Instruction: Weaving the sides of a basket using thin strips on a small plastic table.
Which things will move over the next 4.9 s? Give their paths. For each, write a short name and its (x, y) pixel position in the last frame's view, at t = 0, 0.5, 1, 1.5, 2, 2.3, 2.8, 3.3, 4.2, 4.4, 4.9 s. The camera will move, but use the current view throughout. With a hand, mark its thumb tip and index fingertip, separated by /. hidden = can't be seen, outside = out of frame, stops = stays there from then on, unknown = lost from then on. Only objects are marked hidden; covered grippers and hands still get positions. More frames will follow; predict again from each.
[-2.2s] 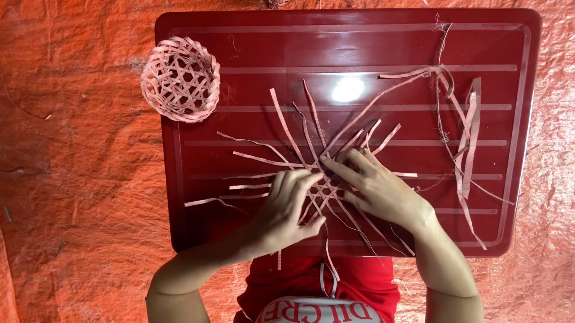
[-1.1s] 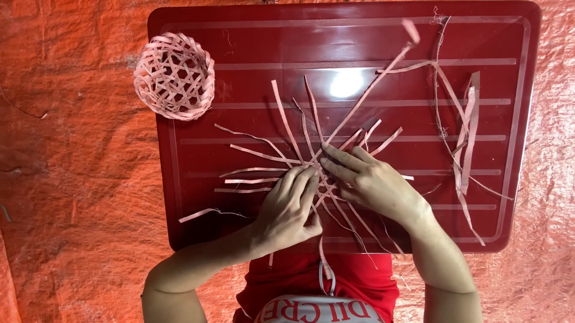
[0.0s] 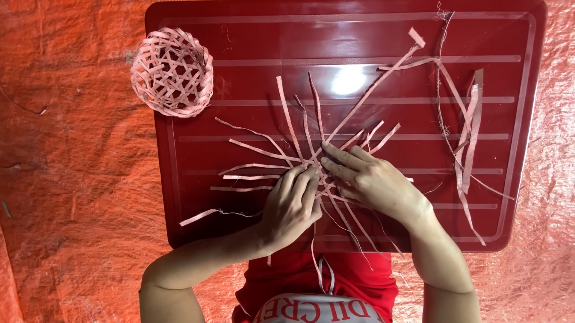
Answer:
long thin frayed strip: (445, 132) (445, 132) (445, 132) (445, 132) (445, 132) (445, 132) (445, 132) (437, 130) (507, 107) (470, 134) (387, 194)
bent pink strip: (437, 60) (437, 60) (437, 60) (437, 60) (437, 60) (437, 60) (437, 60) (437, 60) (424, 79) (409, 73) (409, 73)
wide flat pink strip: (473, 133) (473, 133) (473, 133) (473, 133) (473, 133) (473, 133) (473, 133) (491, 107) (506, 122) (487, 136) (487, 136)
long tapered pink strip: (459, 165) (459, 165) (459, 165) (459, 165) (459, 165) (459, 165) (459, 165) (464, 162) (474, 154) (467, 181) (467, 181)
left hand: (315, 197)/(317, 179) (316, 197)/(318, 178) (325, 207)/(305, 164) (316, 201)/(310, 168) (317, 199)/(309, 164) (317, 198)/(308, 163) (317, 196)/(307, 155) (323, 195)/(305, 164) (323, 195)/(314, 170) (324, 198)/(316, 169) (301, 190)/(270, 164)
right hand: (340, 183)/(323, 163) (340, 181)/(324, 162) (342, 185)/(317, 149) (340, 184)/(317, 151) (343, 180)/(322, 158) (341, 176)/(327, 162) (387, 149)/(395, 153) (432, 119)/(447, 117) (496, 121)/(493, 125) (573, 191)/(566, 184) (374, 199)/(370, 198)

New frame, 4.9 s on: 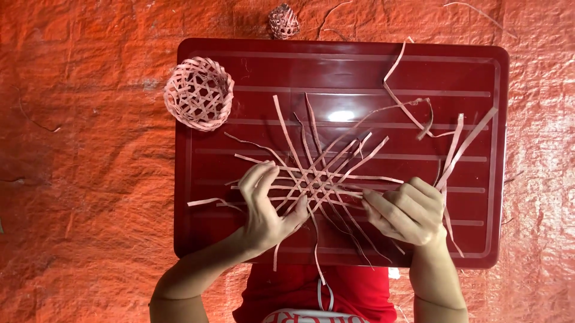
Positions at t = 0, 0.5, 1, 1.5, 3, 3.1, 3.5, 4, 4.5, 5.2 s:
long thin frayed strip: (382, 194) (366, 182) (422, 171) (423, 168) (403, 161) (403, 160) (393, 158) (392, 160) (392, 160) (382, 116)
left hand: (305, 195)/(280, 169) (306, 195)/(313, 191) (311, 192)/(317, 188) (309, 198)/(309, 199) (302, 191)/(296, 174) (304, 195)/(300, 179) (300, 195)/(303, 179) (309, 196)/(305, 180) (316, 199)/(305, 180) (312, 199)/(312, 184)
right hand: (370, 198)/(367, 198) (358, 185)/(367, 169) (355, 187)/(348, 179) (353, 185)/(347, 178) (345, 177)/(337, 167) (345, 177)/(334, 168) (331, 177)/(325, 175) (330, 174)/(329, 172) (331, 174)/(330, 169) (320, 180)/(314, 171)

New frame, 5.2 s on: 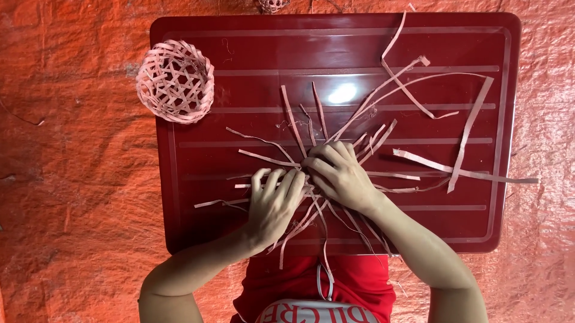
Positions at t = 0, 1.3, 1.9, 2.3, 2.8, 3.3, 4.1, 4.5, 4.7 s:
long thin frayed strip: (377, 100) (387, 101) (381, 113) (378, 109) (378, 111) (378, 111) (378, 107) (380, 111) (374, 111)
left hand: (305, 191)/(304, 176) (301, 185)/(298, 181) (293, 172)/(286, 152) (300, 176)/(295, 162) (302, 178)/(298, 168) (300, 185)/(299, 184) (304, 184)/(307, 177) (297, 174)/(305, 162) (303, 174)/(292, 163)
right hand: (312, 172)/(305, 162) (312, 170)/(308, 166) (317, 174)/(307, 167) (315, 170)/(306, 167) (313, 170)/(307, 167) (314, 168)/(309, 169) (309, 168)/(309, 165) (312, 164)/(313, 160) (325, 155)/(321, 146)

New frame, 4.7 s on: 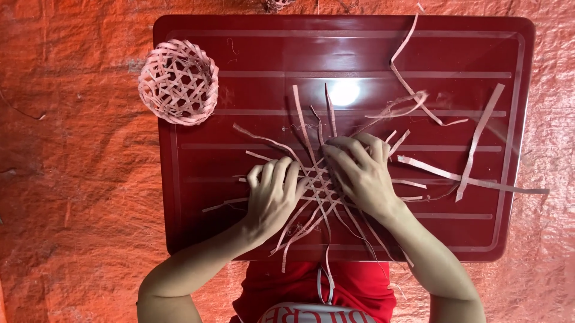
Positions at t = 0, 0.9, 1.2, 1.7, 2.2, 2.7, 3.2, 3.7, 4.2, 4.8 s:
woven basket base with radiating strips: (320, 187) (318, 188) (317, 187) (316, 187) (318, 188) (319, 189) (319, 191) (316, 198) (314, 205) (305, 202)
long thin frayed strip: (382, 117) (396, 128) (389, 121) (385, 120) (382, 115) (381, 112) (388, 114) (367, 234) (360, 241) (392, 154)
left hand: (306, 179)/(296, 167) (322, 198)/(311, 172) (319, 200)/(302, 175) (318, 198)/(298, 177) (318, 200)/(305, 185) (320, 199)/(309, 186) (312, 180)/(315, 154) (301, 179)/(315, 173) (301, 191)/(314, 189) (301, 189)/(309, 172)
right hand: (331, 161)/(326, 152) (327, 171)/(324, 163) (323, 171)/(316, 163) (324, 170)/(314, 165) (321, 170)/(313, 165) (321, 171)/(314, 166) (337, 168)/(336, 167) (326, 161)/(316, 151) (313, 183)/(306, 149) (306, 199)/(301, 188)

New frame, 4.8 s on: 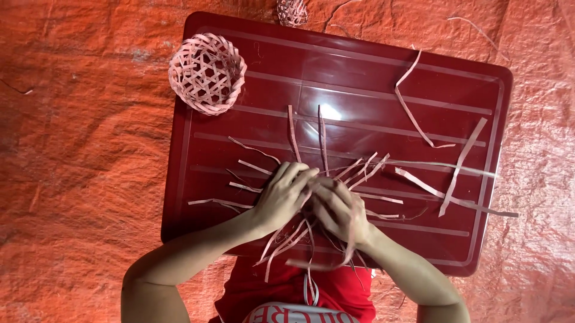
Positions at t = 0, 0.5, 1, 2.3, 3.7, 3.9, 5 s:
woven basket base with radiating strips: (311, 199) (312, 201) (313, 201) (312, 198) (312, 201) (312, 199) (307, 186)
long thin frayed strip: (395, 162) (371, 212) (374, 243) hidden hidden hidden (381, 169)
left hand: (305, 189)/(316, 173) (314, 179)/(315, 176) (314, 177)/(311, 181) (306, 175)/(309, 175) (312, 182)/(315, 177) (309, 180)/(315, 180) (297, 167)/(309, 164)
right hand: (314, 195)/(311, 184) (327, 180)/(327, 170) (325, 175)/(324, 166) (326, 180)/(321, 175) (333, 175)/(328, 165) (331, 174)/(328, 165) (332, 178)/(330, 157)

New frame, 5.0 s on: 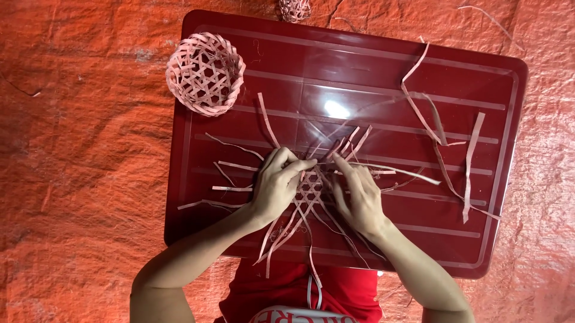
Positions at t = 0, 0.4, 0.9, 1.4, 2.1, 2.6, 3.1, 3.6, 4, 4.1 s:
long thin frayed strip: (386, 170) (398, 185) (396, 190) (389, 197) (396, 194) (392, 194) (401, 192) (406, 169) (402, 154) (398, 142)
left hand: (300, 168)/(312, 166) (305, 166)/(305, 161) (308, 182)/(307, 168) (310, 184)/(305, 173) (310, 172)/(314, 165) (303, 173)/(314, 178) (303, 171)/(293, 129) (308, 196)/(311, 171) (308, 202)/(310, 176) (309, 202)/(311, 177)
right hand: (336, 180)/(333, 159) (333, 174)/(338, 174) (334, 179)/(337, 177) (319, 172)/(322, 168) (325, 177)/(321, 173) (321, 175)/(325, 170) (319, 176)/(322, 172) (331, 175)/(335, 170) (324, 175)/(328, 163) (320, 177)/(324, 165)

